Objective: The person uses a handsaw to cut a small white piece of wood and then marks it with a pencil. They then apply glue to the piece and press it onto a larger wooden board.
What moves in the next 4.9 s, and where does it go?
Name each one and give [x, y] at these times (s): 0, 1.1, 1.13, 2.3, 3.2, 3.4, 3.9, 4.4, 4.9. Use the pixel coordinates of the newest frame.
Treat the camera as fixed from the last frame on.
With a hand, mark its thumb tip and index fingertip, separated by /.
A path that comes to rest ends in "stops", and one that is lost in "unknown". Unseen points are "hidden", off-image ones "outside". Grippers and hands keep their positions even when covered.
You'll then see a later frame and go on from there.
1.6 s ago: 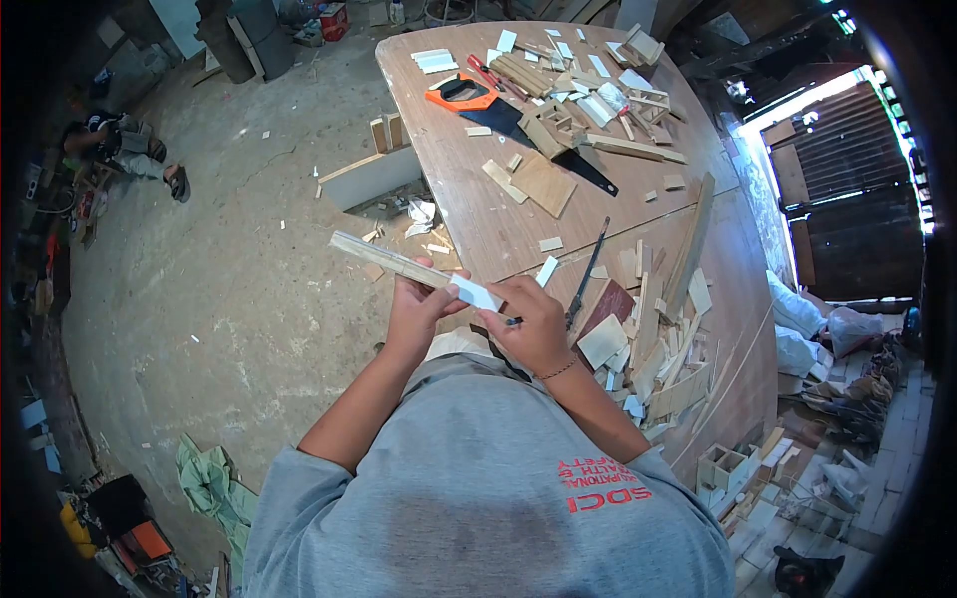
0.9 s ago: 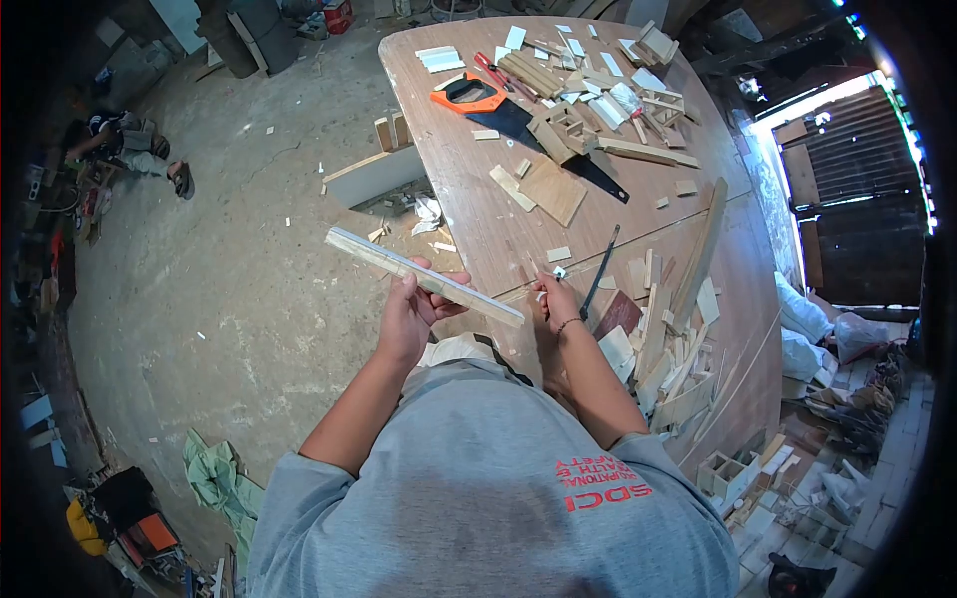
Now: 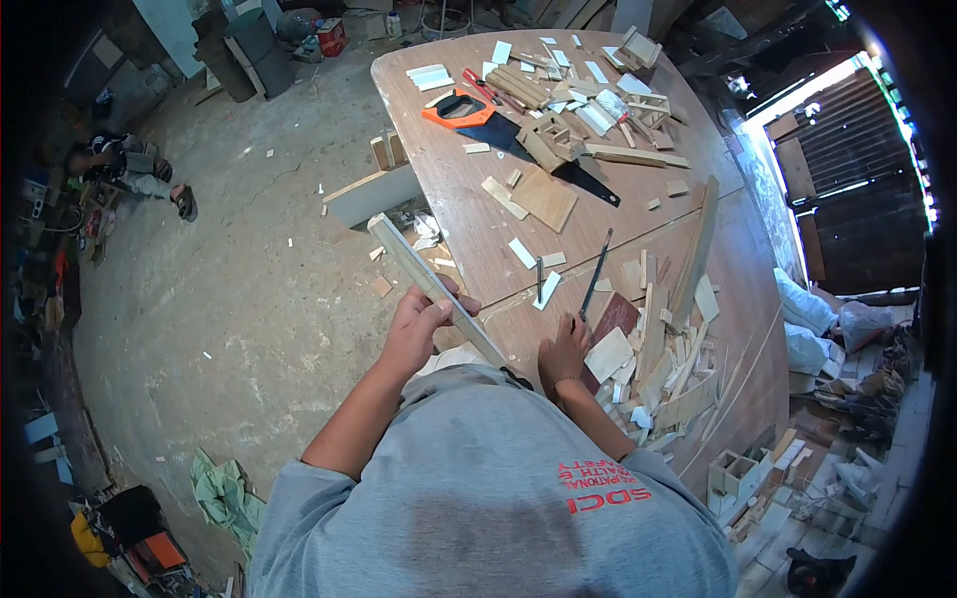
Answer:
long narrow wooden strip: [437, 292] [423, 298] [423, 298] [471, 317] [477, 313] stops
thin-bladed handsaw with dark handle: [594, 278] [590, 301] [590, 301] [494, 297] [474, 307] [474, 308] [474, 305] [476, 313] [527, 295]
left hand: [448, 304]/[455, 288] [424, 297]/[433, 289] [427, 298]/[436, 290] [475, 317]/[471, 319] [474, 316]/[465, 329] [474, 316]/[466, 329] [475, 318]/[466, 325] [473, 317]/[463, 324] [478, 315]/[453, 326]
right hand: [547, 341]/[567, 314] [566, 337]/[578, 332] [565, 337]/[575, 333] [519, 344]/[519, 326] [489, 362]/[489, 326] [489, 368]/[488, 332] [484, 356]/[482, 324] [492, 370]/[491, 338] [535, 367]/[541, 351]

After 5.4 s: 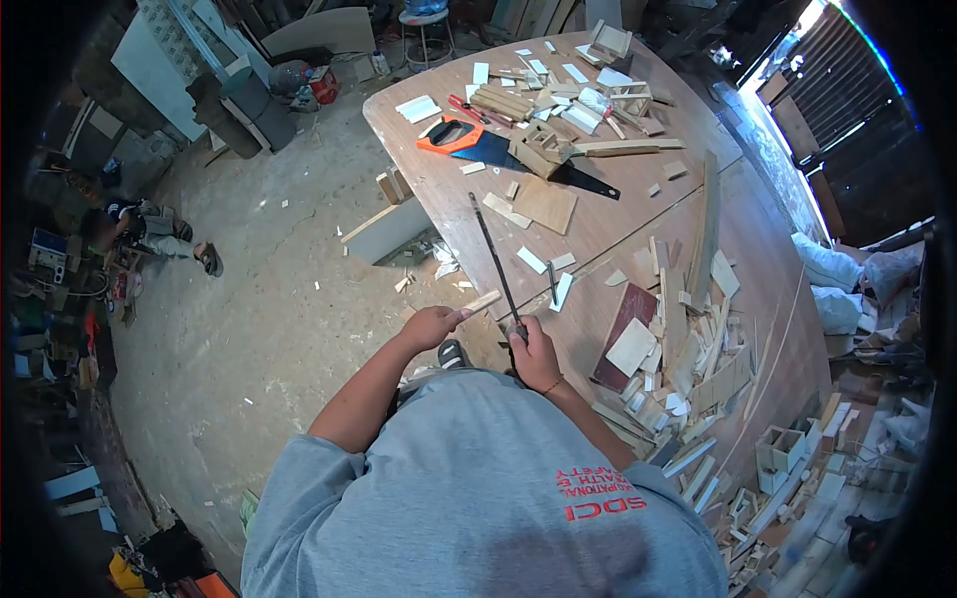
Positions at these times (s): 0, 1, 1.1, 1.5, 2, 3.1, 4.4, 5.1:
long narrow wooden strip: [465, 311] [491, 328] [491, 330] [497, 325] [494, 322] [488, 327] stops
thin-bladed handsaw with dark handle: [498, 266] [489, 314] [487, 319] [493, 314] [517, 296] [526, 326] [499, 332] [497, 331]
left hand: [466, 311]/[450, 329] [489, 334]/[472, 350] [487, 333]/[474, 349] [493, 332]/[479, 344] [489, 330]/[486, 337] [489, 343]/[481, 334] [479, 347]/[477, 344] [477, 345]/[477, 342]
right hand: [516, 336]/[520, 321] [522, 363]/[521, 347] [518, 364]/[517, 348] [526, 362]/[526, 346] [538, 355]/[540, 336] [552, 384]/[553, 362] [523, 389]/[519, 360] [524, 394]/[516, 360]

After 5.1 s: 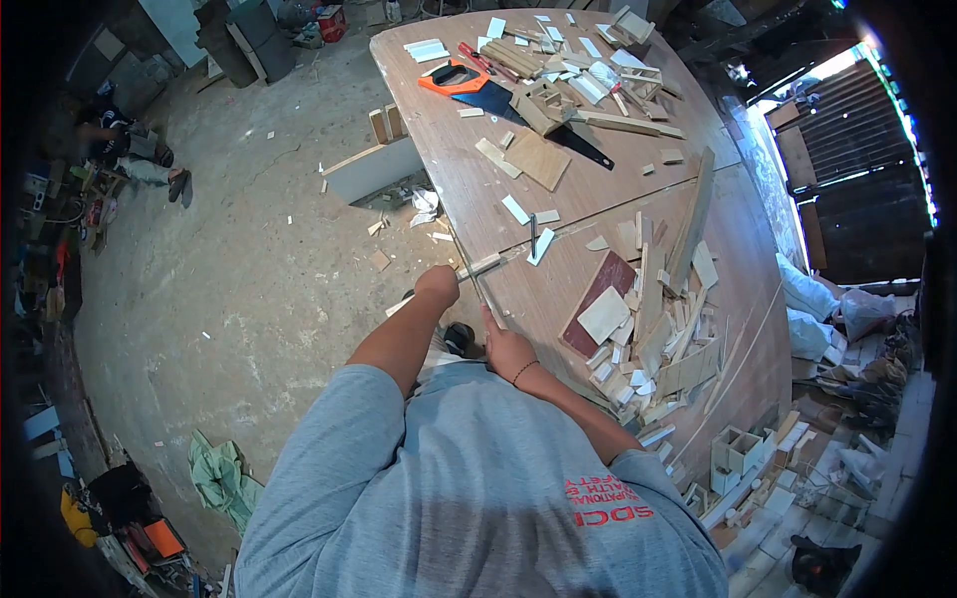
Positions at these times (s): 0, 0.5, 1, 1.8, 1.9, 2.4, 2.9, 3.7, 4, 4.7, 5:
left hand: [448, 286]/[448, 284] [449, 288]/[447, 284] [449, 286]/[447, 284] [472, 273]/[458, 281] stops
right hand: [490, 342]/[487, 306] [485, 327]/[481, 292] [484, 319]/[480, 283] [500, 330]/[504, 297] [500, 332]/[502, 299] [491, 335]/[488, 304] [486, 326]/[483, 295] [482, 316]/[477, 284] [483, 314]/[479, 282] [493, 330]/[484, 299] [485, 322]/[480, 293]

